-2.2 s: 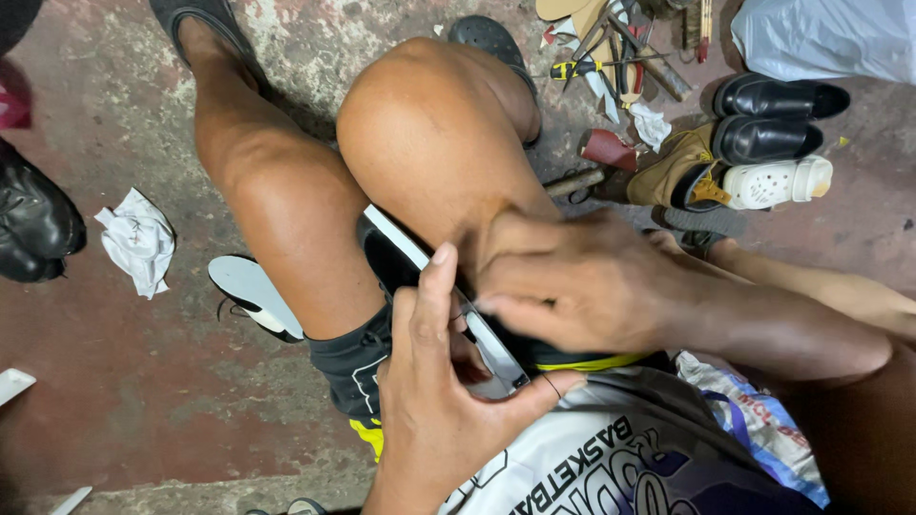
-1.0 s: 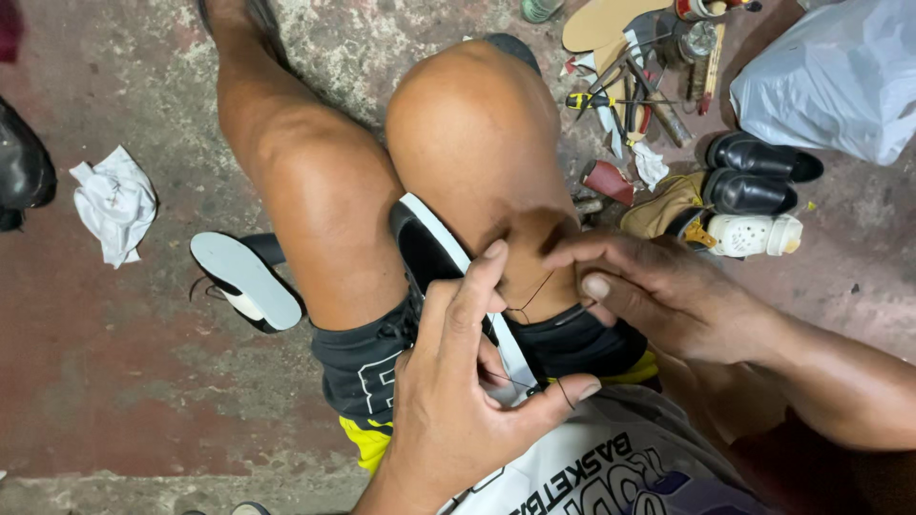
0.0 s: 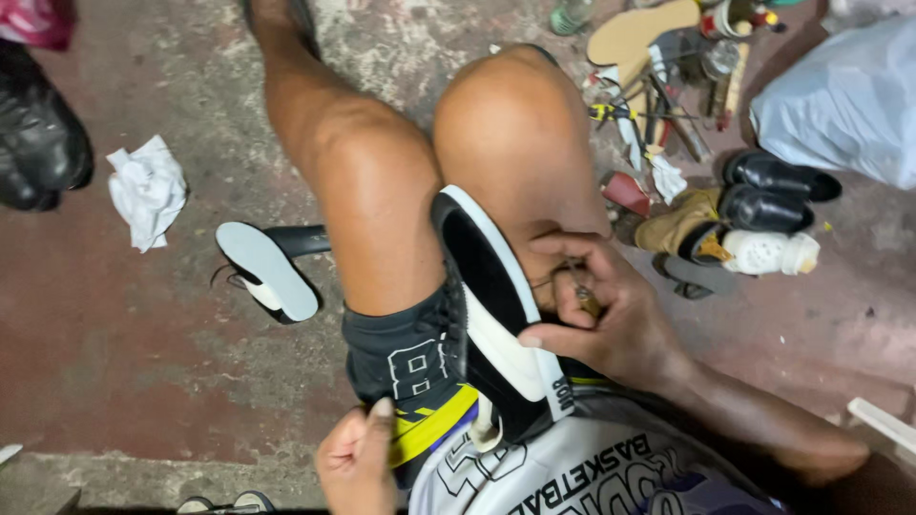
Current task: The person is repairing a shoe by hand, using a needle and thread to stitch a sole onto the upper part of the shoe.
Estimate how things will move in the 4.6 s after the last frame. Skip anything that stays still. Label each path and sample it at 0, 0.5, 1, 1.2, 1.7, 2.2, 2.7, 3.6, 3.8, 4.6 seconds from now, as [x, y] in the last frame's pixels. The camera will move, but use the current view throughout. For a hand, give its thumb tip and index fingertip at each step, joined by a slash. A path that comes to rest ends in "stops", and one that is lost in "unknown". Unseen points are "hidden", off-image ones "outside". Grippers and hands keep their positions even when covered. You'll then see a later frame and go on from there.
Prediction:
black and white sneaker: [498, 318] [477, 316] [476, 329] [471, 327] [462, 322] [471, 318] [484, 321] [499, 323] [499, 323] [547, 249]
wooden-handled stitching awl: [587, 300] [569, 293] [575, 301] [569, 302] [567, 300] [525, 289] [605, 276] hidden hidden hidden
black stitching thread: [550, 276] [545, 275] [574, 279] [573, 277] [566, 275] [653, 215] [614, 182] [555, 287] [569, 273] [817, 294]
left hand: [383, 411]/[369, 456] [345, 402]/[315, 370] [448, 384]/[421, 409] [429, 391]/[415, 430] [362, 424]/[407, 417] [425, 393]/[430, 413] [438, 407]/[425, 452] [322, 419]/[297, 418] [452, 410]/[381, 366] [538, 355]/[507, 317]
right hand: [531, 340]/[540, 250] [512, 334]/[512, 247] [515, 343]/[506, 260] [510, 344]/[506, 269] [522, 343]/[510, 240] [526, 336]/[512, 253] [550, 304]/[566, 308] [625, 218]/[615, 228] [600, 280]/[610, 293] [647, 252]/[561, 194]

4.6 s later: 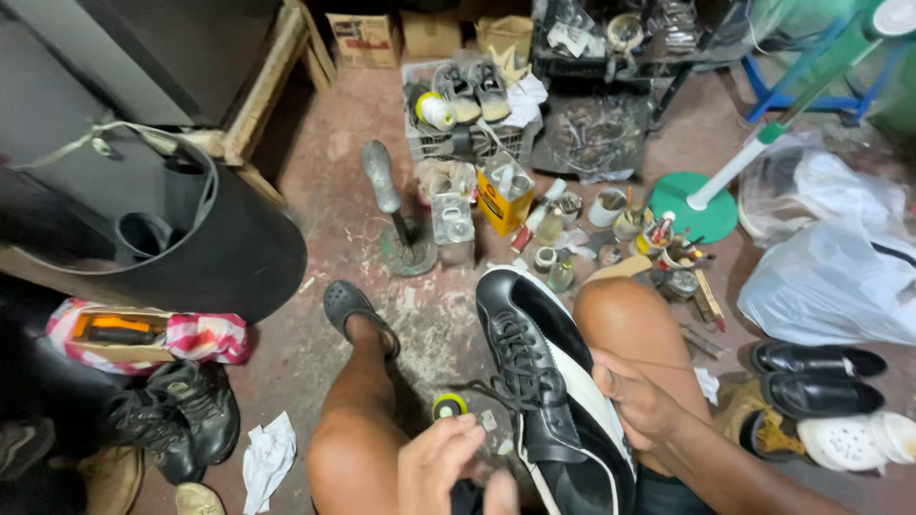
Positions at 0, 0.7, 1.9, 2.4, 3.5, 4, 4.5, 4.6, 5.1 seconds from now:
black and white sneaker: [551, 393] [565, 395] [558, 406] [554, 404] [543, 415] [543, 413] [537, 406] stops
left hand: [518, 446]/[478, 409] [515, 402]/[506, 384] [499, 409]/[496, 405] [450, 411]/[448, 413] [505, 455]/[490, 455] [479, 475]/[465, 470] [488, 430]/[472, 399] [483, 426]/[474, 396] [480, 428]/[488, 396]
right hand: [602, 369]/[546, 349] [611, 361]/[545, 337] [599, 357]/[538, 359] [590, 361]/[528, 343] [570, 383]/[517, 358] [574, 385]/[518, 354] [566, 387]/[516, 351] [568, 384]/[518, 345] [565, 378]/[515, 343]

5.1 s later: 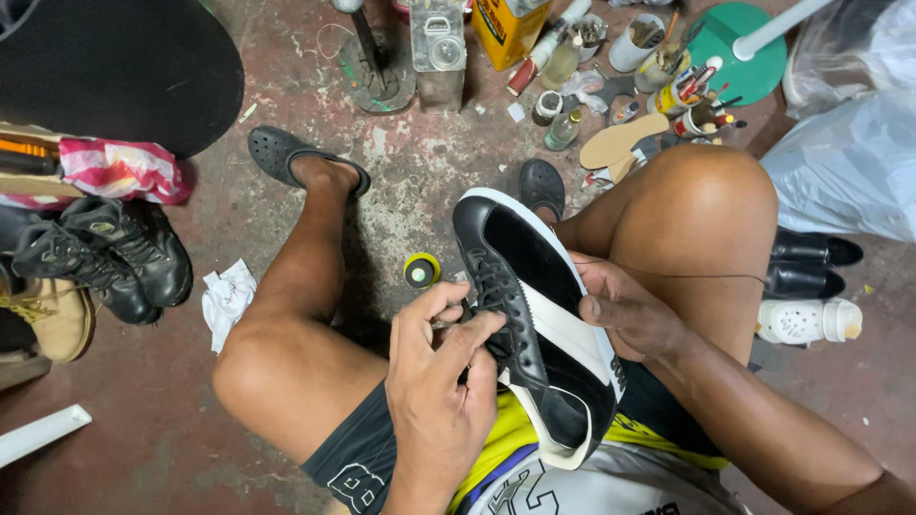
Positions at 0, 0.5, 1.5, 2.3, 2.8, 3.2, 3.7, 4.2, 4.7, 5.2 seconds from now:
black and white sneaker: [541, 329] [532, 335] [536, 348] [535, 339] [537, 341] [532, 316] [522, 327] [530, 312] [486, 310] [402, 321]
wooden-handled stitching awl: hidden [570, 286] [572, 293] [565, 284] hidden hidden hidden hidden hidden [640, 293]
left hand: [477, 351]/[496, 318] [474, 351]/[490, 360] [483, 349]/[469, 341] [476, 342]/[475, 320] [483, 353]/[471, 323] [501, 354]/[481, 333] [437, 329]/[433, 321] [471, 334]/[424, 316] [535, 408]/[499, 357] [352, 390]/[388, 329]
right hand: [588, 308]/[520, 261] [569, 323]/[517, 282] [573, 332]/[530, 300] [569, 309]/[516, 286] [564, 312]/[515, 288] [553, 282]/[512, 269] [544, 287]/[508, 274] [557, 252]/[513, 275] [509, 307]/[496, 282] [622, 252]/[616, 269]

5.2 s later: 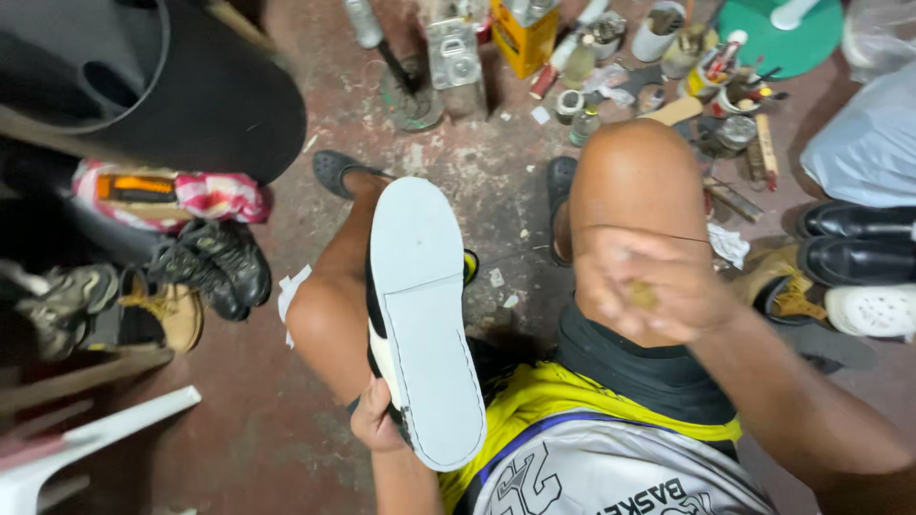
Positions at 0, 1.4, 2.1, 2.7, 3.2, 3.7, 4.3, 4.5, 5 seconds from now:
black and white sneaker: [422, 323] [510, 362] [503, 365] [495, 360] [498, 364] [502, 361] [553, 343] [577, 346] [579, 343]
wooden-handled stitching awl: [640, 293] [597, 346] [490, 335] [517, 325] hidden hidden hidden hidden hidden
left hand: [378, 384]/[410, 331] [467, 434]/[492, 353] [480, 444]/[491, 375] [520, 433]/[515, 397] [527, 433]/[521, 394] [523, 425]/[524, 400] [465, 424]/[445, 395] [496, 431]/[480, 408] [482, 396]/[435, 350]
right hand: [619, 255]/[616, 271] [564, 346]/[551, 326] [537, 348]/[501, 325] [550, 327]/[523, 319] [551, 330]/[513, 321] [523, 326]/[514, 316] [583, 280]/[572, 277] [595, 269]/[591, 271] [591, 266]/[589, 271]

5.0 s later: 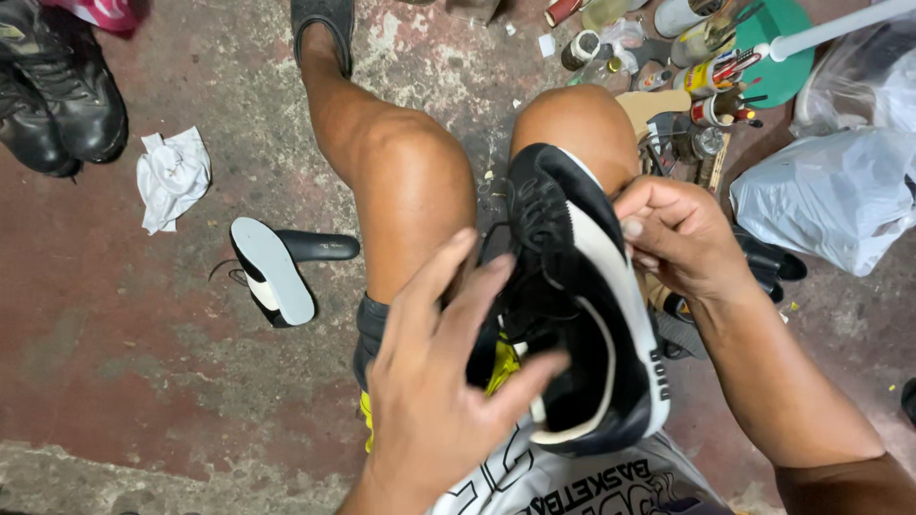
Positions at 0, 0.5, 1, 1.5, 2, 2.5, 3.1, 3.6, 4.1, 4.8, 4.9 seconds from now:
black and white sneaker: [584, 300] [553, 276] [587, 261] [577, 269] [560, 284] [546, 264] [496, 264] [483, 315] [493, 302] stops
wooden-handled stitching awl: hidden hidden hidden hidden hidden hidden [612, 210] [554, 268] [541, 261] stops
left hand: [521, 353]/[481, 288] [500, 264]/[512, 231] [527, 178]/[510, 162] [467, 376]/[458, 365] [532, 483]/[523, 472] [526, 349]/[526, 340] [474, 302]/[483, 294] [454, 367]/[459, 356] [470, 321]/[473, 300] stops
right hand: [628, 223]/[616, 226] [590, 321]/[608, 284] [628, 270]/[642, 243] [605, 270]/[624, 233] [574, 314]/[572, 286] [553, 319]/[522, 280] [583, 260]/[570, 213] [584, 273]/[563, 268] [566, 271]/[553, 261] [571, 272]/[567, 263] [574, 272]/[563, 263]

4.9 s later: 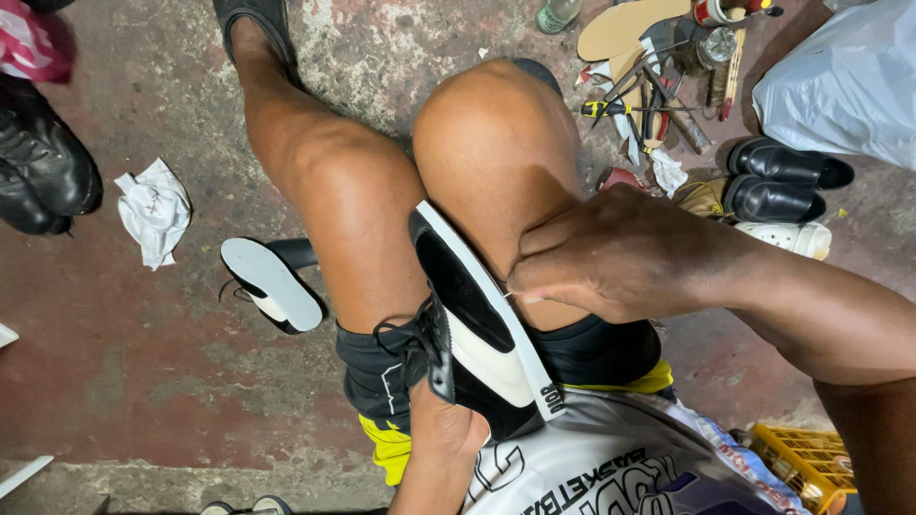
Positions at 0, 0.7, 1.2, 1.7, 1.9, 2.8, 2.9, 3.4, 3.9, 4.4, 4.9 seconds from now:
wooden-handled stitching awl: [511, 293] [516, 292] [516, 290] hidden hidden hidden hidden [570, 321] [596, 300] [625, 277] [657, 251]
black stitching thread: hidden hidden hidden [561, 288] [557, 290] [543, 288] [545, 284] [586, 251] [547, 271] [568, 249] [571, 262]
left hand: [457, 342]/[464, 317] [465, 348]/[471, 323] [463, 348]/[470, 324] [454, 388]/[463, 369] [418, 436]/[423, 413] [474, 304]/[466, 275] [469, 313]/[463, 276] [477, 309]/[477, 247] [580, 357]/[510, 224] [593, 358]/[508, 209] [385, 414]/[356, 379]
right hand: [543, 299]/[531, 291] [550, 292]/[544, 290] [524, 306]/[550, 281] [555, 266]/[611, 229] [571, 272]/[628, 240] [601, 291]/[605, 278] [626, 259]/[629, 254] [549, 343]/[541, 318] [591, 235]/[592, 228] [742, 190]/[727, 167] [680, 232]/[613, 201]

